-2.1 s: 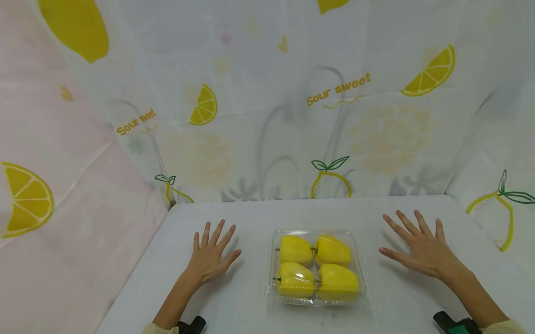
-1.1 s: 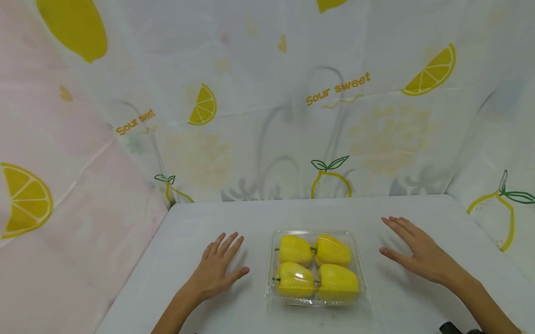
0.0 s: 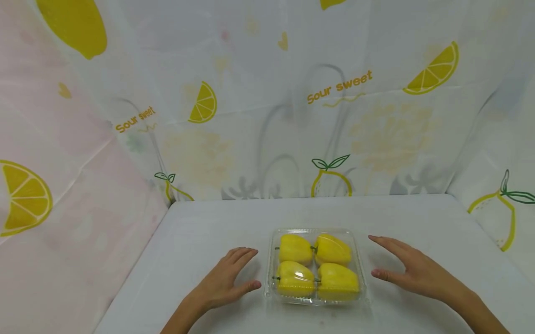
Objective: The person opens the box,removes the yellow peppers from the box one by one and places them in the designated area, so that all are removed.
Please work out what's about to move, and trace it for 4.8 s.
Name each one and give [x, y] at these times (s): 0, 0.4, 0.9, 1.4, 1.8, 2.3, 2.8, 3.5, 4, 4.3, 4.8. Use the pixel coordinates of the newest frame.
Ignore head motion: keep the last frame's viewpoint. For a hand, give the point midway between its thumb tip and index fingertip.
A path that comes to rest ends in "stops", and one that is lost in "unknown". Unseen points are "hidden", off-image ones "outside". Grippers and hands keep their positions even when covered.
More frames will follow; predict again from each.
left hand: [254, 268] [257, 274] [261, 281] [262, 284] [264, 284] [265, 284] [265, 282] [264, 288] stops
right hand: [366, 255] [361, 265] [360, 275] [358, 277] [357, 277] [358, 278] [358, 278] [358, 278] [358, 277] [358, 276] [360, 282]

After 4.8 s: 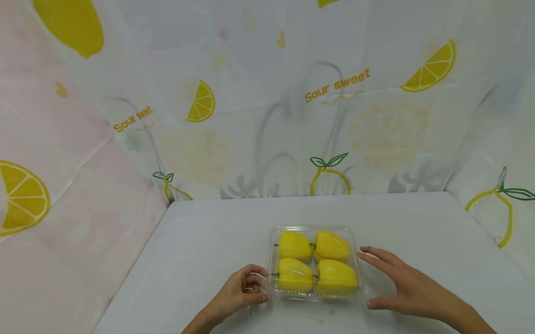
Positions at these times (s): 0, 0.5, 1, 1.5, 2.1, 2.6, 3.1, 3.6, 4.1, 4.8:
clear plastic clamshell box: [314, 264] [315, 264] [315, 265] [314, 264] [314, 262] [313, 259] [313, 255] [312, 251] stops
right hand: [358, 280] [359, 294] [360, 301] [362, 300] [364, 285] [365, 252] [355, 211] [350, 191] [342, 198] [339, 210]

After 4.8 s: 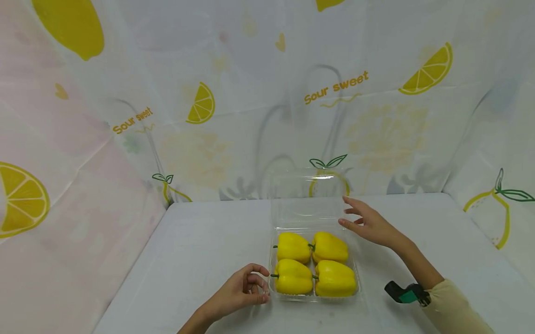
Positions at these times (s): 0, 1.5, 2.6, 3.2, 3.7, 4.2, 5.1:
right hand: [338, 211] [337, 224] [339, 224] [343, 225] [342, 230] [341, 241] [337, 262]

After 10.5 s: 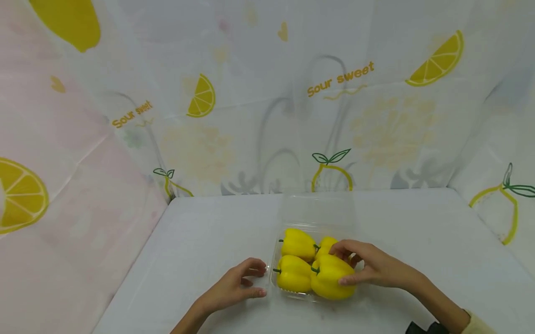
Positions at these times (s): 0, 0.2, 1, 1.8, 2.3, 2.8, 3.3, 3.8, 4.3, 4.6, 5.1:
yellow bell pepper: [333, 277] [334, 277] [343, 261] [364, 236] [377, 233] [381, 237] [379, 240] stops
right hand: [332, 267] [332, 267] [341, 255] [363, 232] [375, 227] [380, 232] [378, 235] [376, 235] [368, 233] [353, 237] [332, 249]

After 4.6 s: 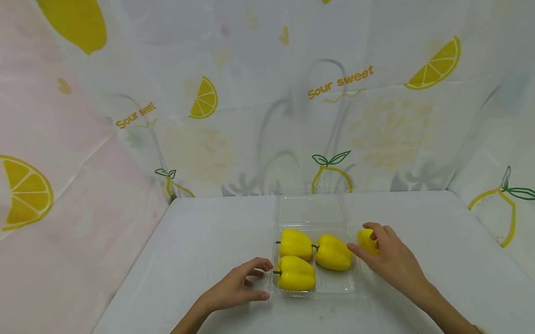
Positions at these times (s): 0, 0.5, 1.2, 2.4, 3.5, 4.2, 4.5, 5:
right hand: [352, 238] [331, 249] [309, 267] [293, 275] [288, 273] [290, 270] [290, 266] [292, 262]

